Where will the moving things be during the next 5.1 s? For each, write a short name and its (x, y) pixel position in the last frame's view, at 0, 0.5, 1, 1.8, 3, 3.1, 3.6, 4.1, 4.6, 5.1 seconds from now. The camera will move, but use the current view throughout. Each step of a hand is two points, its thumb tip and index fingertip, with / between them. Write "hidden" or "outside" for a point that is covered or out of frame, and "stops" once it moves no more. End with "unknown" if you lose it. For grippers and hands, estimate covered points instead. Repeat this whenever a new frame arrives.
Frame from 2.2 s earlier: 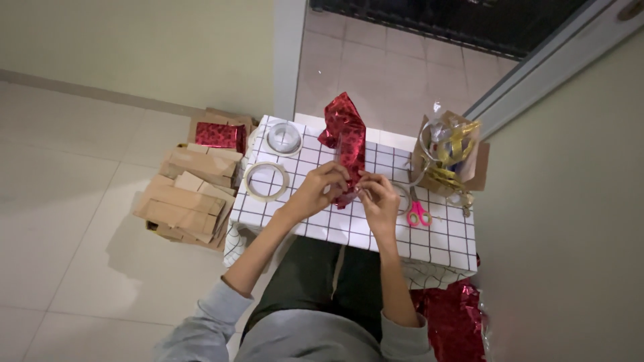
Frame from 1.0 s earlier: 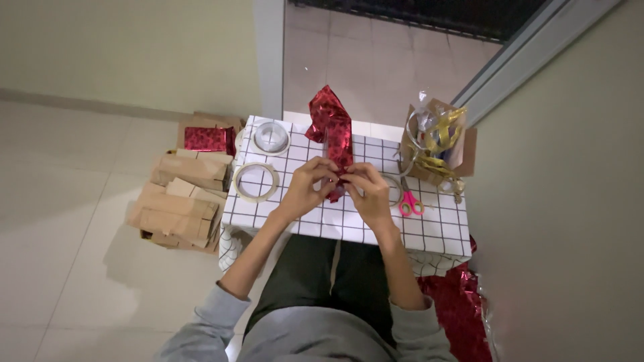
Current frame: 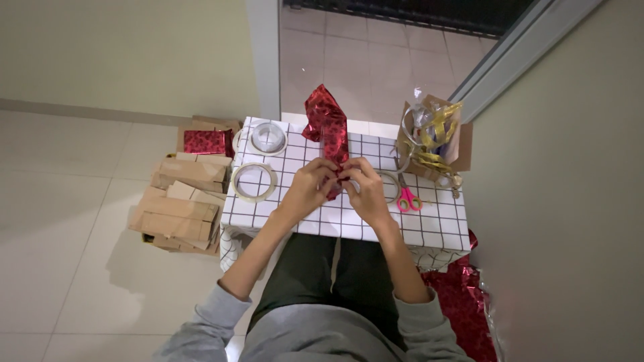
red foil-wrapped package: (333, 139) (333, 139) (332, 139) (334, 140) (337, 134) (341, 135) (339, 134) (334, 152) stops
left hand: (336, 182)/(335, 182) (335, 182)/(334, 180) (331, 184)/(332, 185) (331, 183)/(334, 181) (330, 178)/(331, 180) (331, 179)/(334, 179) (332, 185)/(333, 186) (338, 199)/(336, 194) (333, 194)/(340, 187) (340, 190)/(339, 188)
right hand: (341, 180)/(340, 178) (341, 181)/(341, 179) (342, 183)/(338, 178) (342, 183)/(339, 177) (338, 182)/(339, 180) (340, 183)/(341, 180) (346, 182)/(344, 178) (347, 194)/(343, 190) (349, 191)/(348, 186) (348, 184)/(348, 183)

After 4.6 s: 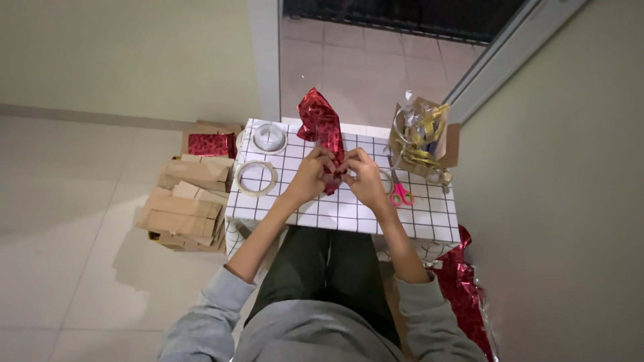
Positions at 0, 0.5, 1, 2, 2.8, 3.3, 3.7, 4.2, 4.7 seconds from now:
left hand: (327, 181)/(333, 174) (333, 176)/(332, 174) (330, 176)/(332, 175) (331, 169)/(332, 168) stops

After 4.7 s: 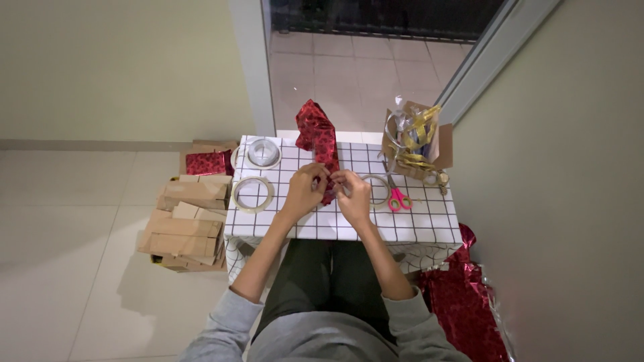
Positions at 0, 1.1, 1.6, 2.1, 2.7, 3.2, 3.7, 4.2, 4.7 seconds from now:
left hand: (324, 181)/(325, 185) (325, 180)/(326, 185) (324, 180)/(328, 175) (325, 180)/(326, 184) (325, 181)/(325, 184) (326, 179)/(326, 183) (325, 179)/(327, 182) (331, 197)/(327, 187) (325, 187)/(325, 191)

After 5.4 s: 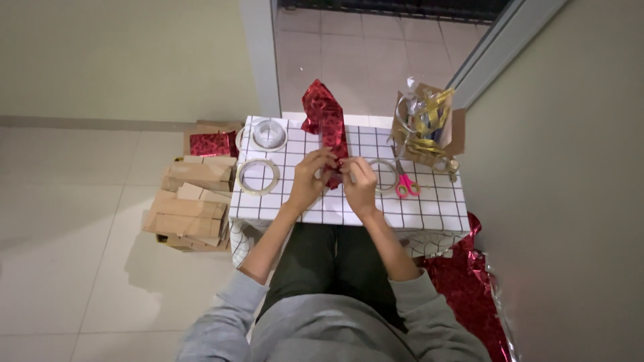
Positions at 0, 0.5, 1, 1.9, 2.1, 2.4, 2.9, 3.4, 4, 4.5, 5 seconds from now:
left hand: (333, 170)/(336, 168) (333, 167)/(334, 172) (329, 169)/(333, 171) (335, 169)/(354, 163) (337, 169)/(354, 163) (336, 170)/(352, 162) (332, 165)/(347, 156) (336, 163)/(338, 164) stops
right hand: (343, 165)/(340, 173) (340, 168)/(341, 174) (338, 174)/(341, 172) (339, 178)/(339, 174) (340, 176)/(340, 172) (352, 180)/(352, 173) (406, 172)/(410, 169) (420, 163)/(420, 167) (383, 160)/(385, 157) (348, 174)/(349, 167) (343, 168)/(343, 165)

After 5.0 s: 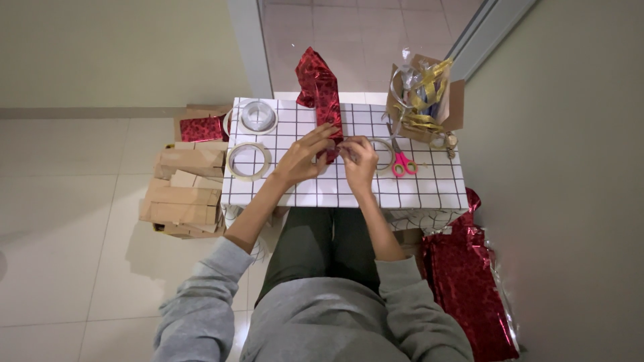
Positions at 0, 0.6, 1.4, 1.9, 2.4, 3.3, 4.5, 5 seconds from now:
red foil-wrapped package: (326, 104) (326, 104) (326, 103) (325, 103) (325, 102) (325, 102) (317, 117) (316, 113)
left hand: (324, 153)/(334, 146) (329, 147)/(334, 146) (328, 142)/(333, 143) (326, 141)/(334, 144) (325, 142)/(332, 144) (321, 143)/(343, 136) (321, 169)/(311, 152) (323, 154)/(326, 154)
right hand: (338, 150)/(338, 146) (338, 148)/(338, 146) (336, 145)/(338, 147) (339, 142)/(352, 134) (341, 145)/(347, 134) (344, 153)/(345, 138) (331, 161)/(329, 133) (333, 160)/(333, 151)

